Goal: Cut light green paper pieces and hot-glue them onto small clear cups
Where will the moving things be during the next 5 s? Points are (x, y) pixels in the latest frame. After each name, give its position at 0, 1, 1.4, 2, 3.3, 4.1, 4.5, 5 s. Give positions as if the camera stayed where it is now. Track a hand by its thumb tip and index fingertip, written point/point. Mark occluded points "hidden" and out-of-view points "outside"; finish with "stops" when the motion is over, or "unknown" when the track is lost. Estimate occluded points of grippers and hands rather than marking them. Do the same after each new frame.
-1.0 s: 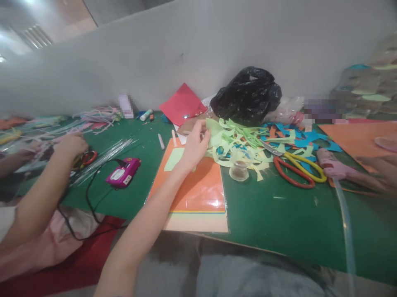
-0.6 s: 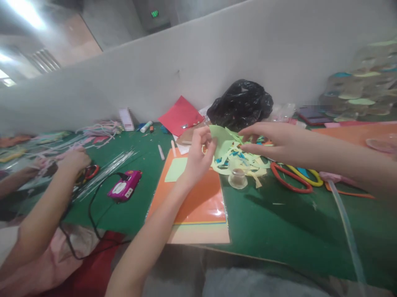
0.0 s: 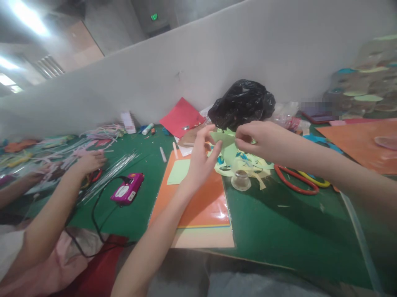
light green paper piece: (226, 143) (232, 147) (237, 139) (240, 155) (242, 167) (233, 169) stops
left hand: (222, 142)/(216, 127) (226, 144)/(221, 143) (225, 149)/(223, 139) (226, 154)/(225, 151) (229, 163)/(226, 164) (221, 153)/(219, 151) (219, 153)/(216, 147) (220, 154)/(216, 149)
right hand: (238, 143)/(246, 148) (224, 146)/(253, 149) (239, 144)/(264, 149) (249, 151)/(271, 162) (250, 155)/(265, 168) (234, 192)/(227, 160) (234, 193)/(229, 161) (235, 189)/(229, 159)

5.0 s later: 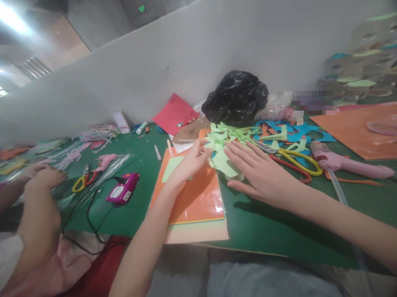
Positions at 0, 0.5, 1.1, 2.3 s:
light green paper piece: (226, 164) (226, 165) (226, 165) (239, 166)
left hand: (212, 149)/(209, 144) (212, 149)/(209, 144) (212, 150)/(210, 145) (246, 180)/(248, 159)
right hand: (227, 184)/(222, 154) (227, 186)/(221, 158) (228, 184)/(223, 159) (282, 157)/(290, 159)

